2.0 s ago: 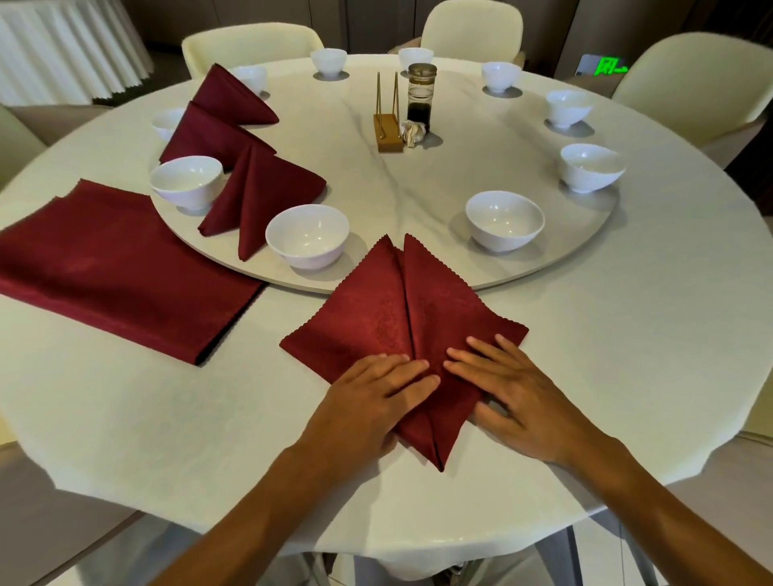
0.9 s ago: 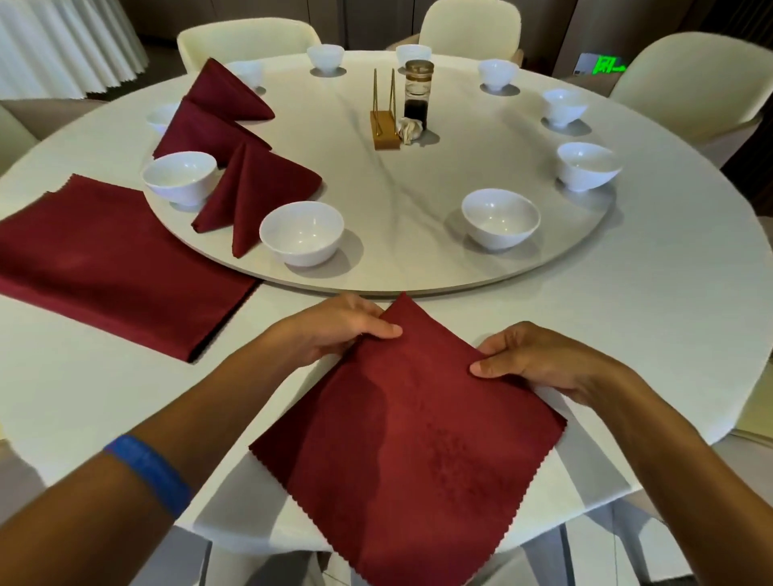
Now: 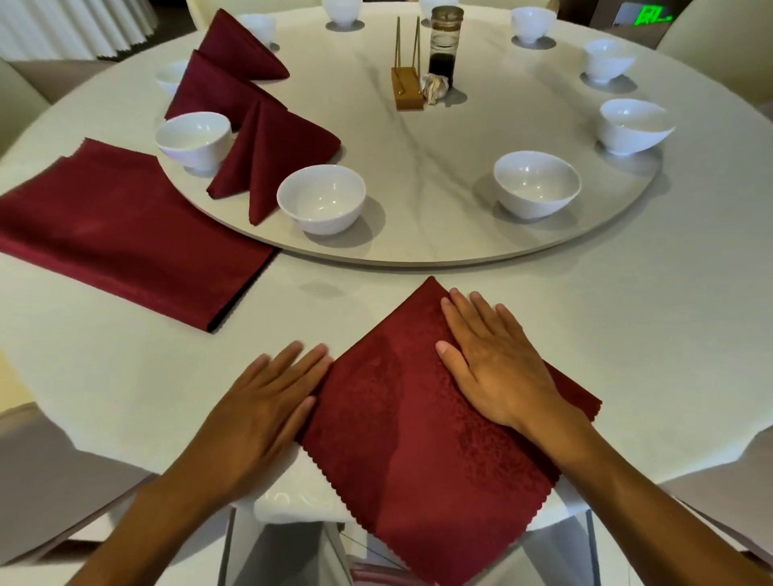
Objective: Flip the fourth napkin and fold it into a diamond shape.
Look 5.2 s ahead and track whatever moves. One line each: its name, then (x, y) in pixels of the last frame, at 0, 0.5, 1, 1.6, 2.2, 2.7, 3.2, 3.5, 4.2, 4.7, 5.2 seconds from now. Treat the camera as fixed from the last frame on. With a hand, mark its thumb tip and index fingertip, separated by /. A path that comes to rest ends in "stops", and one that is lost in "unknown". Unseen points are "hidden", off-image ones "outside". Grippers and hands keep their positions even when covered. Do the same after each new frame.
dark red cloth napkin: (429, 429) (436, 434) (446, 426) (452, 429) (436, 364) (428, 353) (427, 355) (428, 357) (428, 358) (429, 358) (429, 405)
left hand: (311, 398)/(328, 353) (437, 362)/(442, 315) (445, 370)/(447, 313) (445, 362)/(447, 309) (391, 278)/(389, 275) (367, 289)/(369, 271) (411, 548)/(413, 496) (431, 576)/(437, 498) (355, 294)/(357, 287) (383, 278)/(385, 275) (349, 413)/(361, 411)
right hand: (443, 341)/(447, 294) (446, 341)/(452, 289) (547, 395)/(547, 334) (543, 394)/(542, 338) (481, 272)/(485, 274) (487, 274)/(486, 266) (468, 506)/(455, 455) (459, 507)/(442, 455) (481, 313)/(479, 292) (468, 271)/(464, 273) (499, 435)/(475, 427)

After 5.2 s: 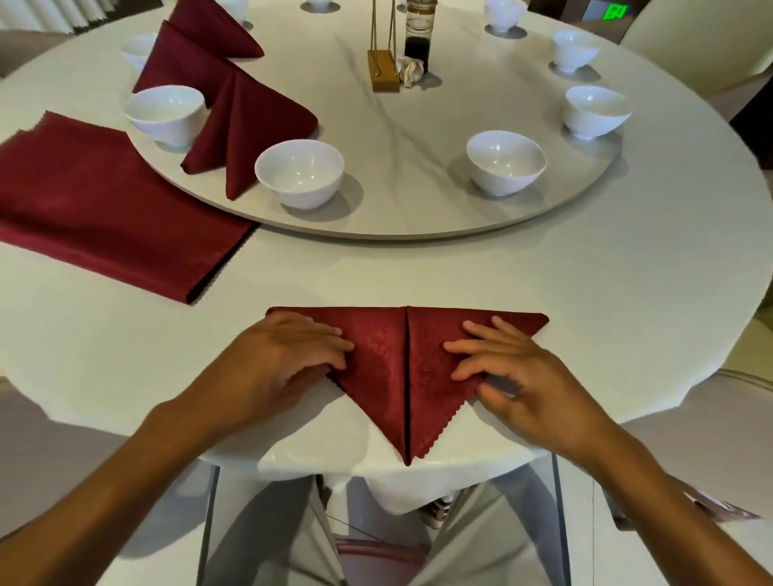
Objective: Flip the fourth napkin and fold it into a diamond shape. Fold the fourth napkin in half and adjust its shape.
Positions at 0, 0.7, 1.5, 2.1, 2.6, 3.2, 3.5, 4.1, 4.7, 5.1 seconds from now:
dark red cloth napkin: (407, 362) (397, 343) (402, 348) (415, 325) (407, 346) (410, 339) (407, 340) (422, 311) (409, 318) (416, 313)
left hand: (331, 371)/(342, 371) (292, 326)/(299, 306) (350, 338)/(356, 303) (407, 370)/(413, 328) (393, 312)/(404, 306) (376, 312)/(421, 312) (374, 311)/(424, 302) (427, 263)/(457, 221) (384, 354)/(384, 300) (369, 358)/(371, 325)
right hand: (472, 389)/(449, 381) (404, 385)/(402, 327) (436, 379)/(425, 333) (418, 385)/(419, 344) (383, 429)/(408, 388) (380, 428)/(407, 382) (382, 429)/(404, 387) (447, 302)/(428, 291) (447, 351)/(442, 293) (483, 327)/(480, 313)

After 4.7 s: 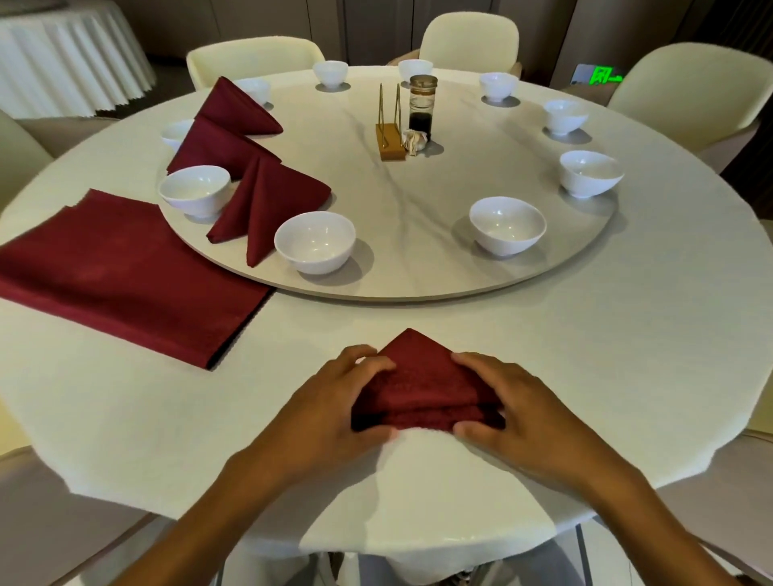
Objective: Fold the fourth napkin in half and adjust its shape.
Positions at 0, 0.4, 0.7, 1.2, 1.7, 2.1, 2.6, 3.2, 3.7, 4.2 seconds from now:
dark red cloth napkin: (420, 384) (426, 380) (426, 379) (420, 379) (417, 386) (419, 385) (414, 381) (437, 333) (423, 388) (429, 390)
left hand: (396, 423)/(395, 367) (381, 427)/(383, 393) (374, 422)/(374, 399) (364, 429)/(354, 424) (410, 387)/(411, 351) (367, 398)/(375, 358) (400, 374)/(388, 352) (433, 365)/(446, 336) (393, 383)/(400, 335) (398, 392)/(401, 353)
right hand: (459, 418)/(451, 358) (494, 390)/(489, 377) (513, 391)/(510, 386) (514, 417)/(502, 404) (425, 356)/(420, 325) (480, 394)/(479, 345) (434, 396)/(445, 347) (455, 338)/(436, 326) (459, 359)/(441, 342) (478, 386)/(475, 348)

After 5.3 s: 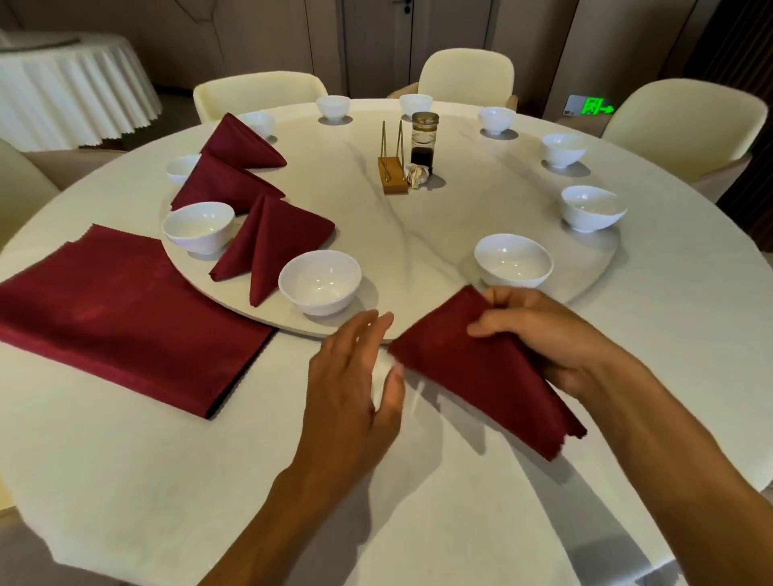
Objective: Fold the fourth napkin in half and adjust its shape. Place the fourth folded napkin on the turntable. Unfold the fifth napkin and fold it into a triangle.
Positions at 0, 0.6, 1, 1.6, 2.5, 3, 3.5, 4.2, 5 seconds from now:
dark red cloth napkin: (483, 362) (421, 282) (425, 275) (421, 256) (301, 258) stops
dark red cloth napkin: hidden hidden hidden hidden hidden hidden (118, 318) (167, 382) (209, 492)
stack of dark red napkins: (127, 317) (127, 317) (127, 317) (127, 317) (127, 317) (127, 317) (128, 315) (167, 375) (170, 381)
left hand: (397, 364)/(387, 315) (416, 311)/(412, 312) (412, 302)/(405, 300) (406, 308)/(391, 312) (429, 363)/(411, 331) (322, 357)/(306, 353) (218, 372)/(217, 394) (342, 478)/(344, 468) (227, 434)/(247, 379)
right hand: (465, 333)/(469, 321) (421, 279)/(441, 272) (431, 296)/(436, 289) (448, 294)/(458, 294) (527, 333)/(531, 311) (478, 333)/(485, 303) (445, 344)/(457, 311) (333, 397)/(341, 398) (305, 466)/(319, 502)

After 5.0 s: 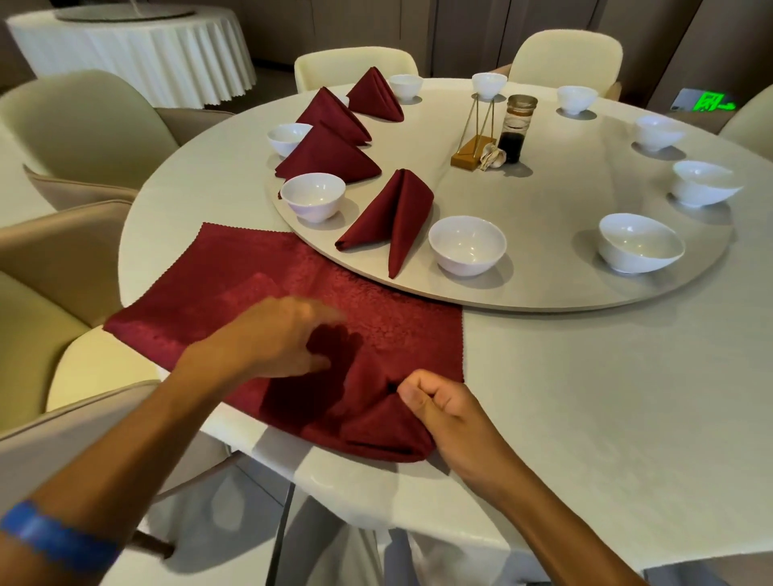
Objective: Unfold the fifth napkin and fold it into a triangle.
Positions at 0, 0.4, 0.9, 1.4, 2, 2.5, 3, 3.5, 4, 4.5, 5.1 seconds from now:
dark red cloth napkin: (314, 393) (311, 406) (325, 428) (361, 428) (385, 426) (403, 436) (497, 458) (514, 453) (509, 454) (500, 457) (513, 431)
stack of dark red napkins: (302, 284) (302, 284) (312, 307) (296, 290) (277, 281) (266, 272) (234, 271) (242, 271) stops
left hand: (325, 354)/(344, 313) (361, 346)/(318, 363) (307, 353)/(302, 335) (261, 309)/(260, 286) (240, 304)/(246, 272) (344, 368)/(354, 345) (297, 342)/(305, 333) (456, 326)/(448, 286) (430, 313)/(423, 280) (414, 312)/(407, 282) (431, 298)/(430, 298)
right hand: (400, 383)/(409, 415) (382, 408)/(394, 426) (394, 424)/(387, 403) (483, 407)/(469, 401) (448, 424)/(446, 362) (437, 397)/(448, 348) (563, 427)/(544, 391) (550, 392)/(549, 352) (551, 391)/(547, 347) (562, 344)/(572, 317) (618, 280)/(616, 284)

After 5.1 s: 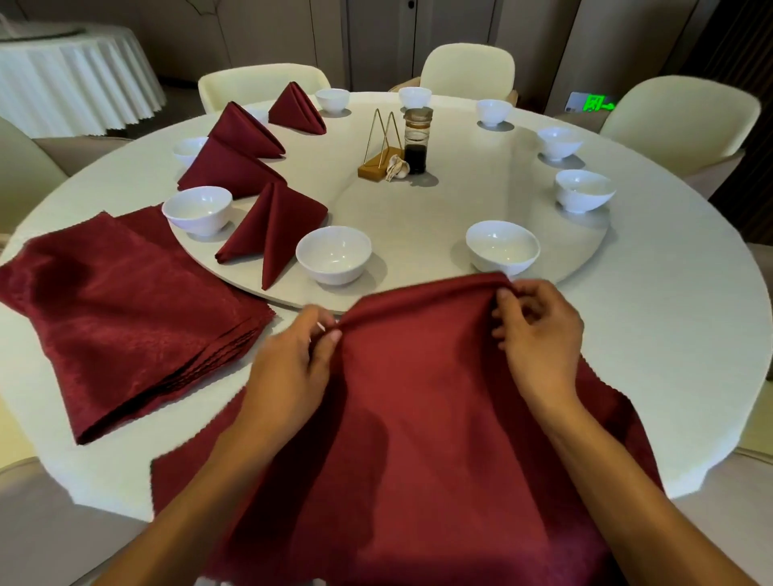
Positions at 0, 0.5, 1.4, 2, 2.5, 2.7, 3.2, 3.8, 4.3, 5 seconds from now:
dark red cloth napkin: (423, 441) (412, 386) (421, 403) (429, 369) (431, 393) (430, 390) (419, 389) (416, 380) (416, 378) (426, 365)
left hand: (332, 320)/(330, 320) (374, 398)/(367, 373) (326, 575)/(359, 515) (349, 389)/(344, 358) (366, 488)/(376, 450) (372, 492)/(372, 435) (353, 339)/(344, 331) (353, 319)/(356, 307) (352, 313)/(355, 303) (433, 441)/(432, 415)
right hand: (501, 279)/(499, 283) (458, 359)/(468, 319) (551, 565)/(511, 503) (502, 346)/(504, 330) (498, 458)/(490, 409) (494, 439)/(485, 387) (427, 330)/(432, 298) (424, 310)/(428, 283) (426, 312)/(432, 282) (445, 437)/(453, 407)

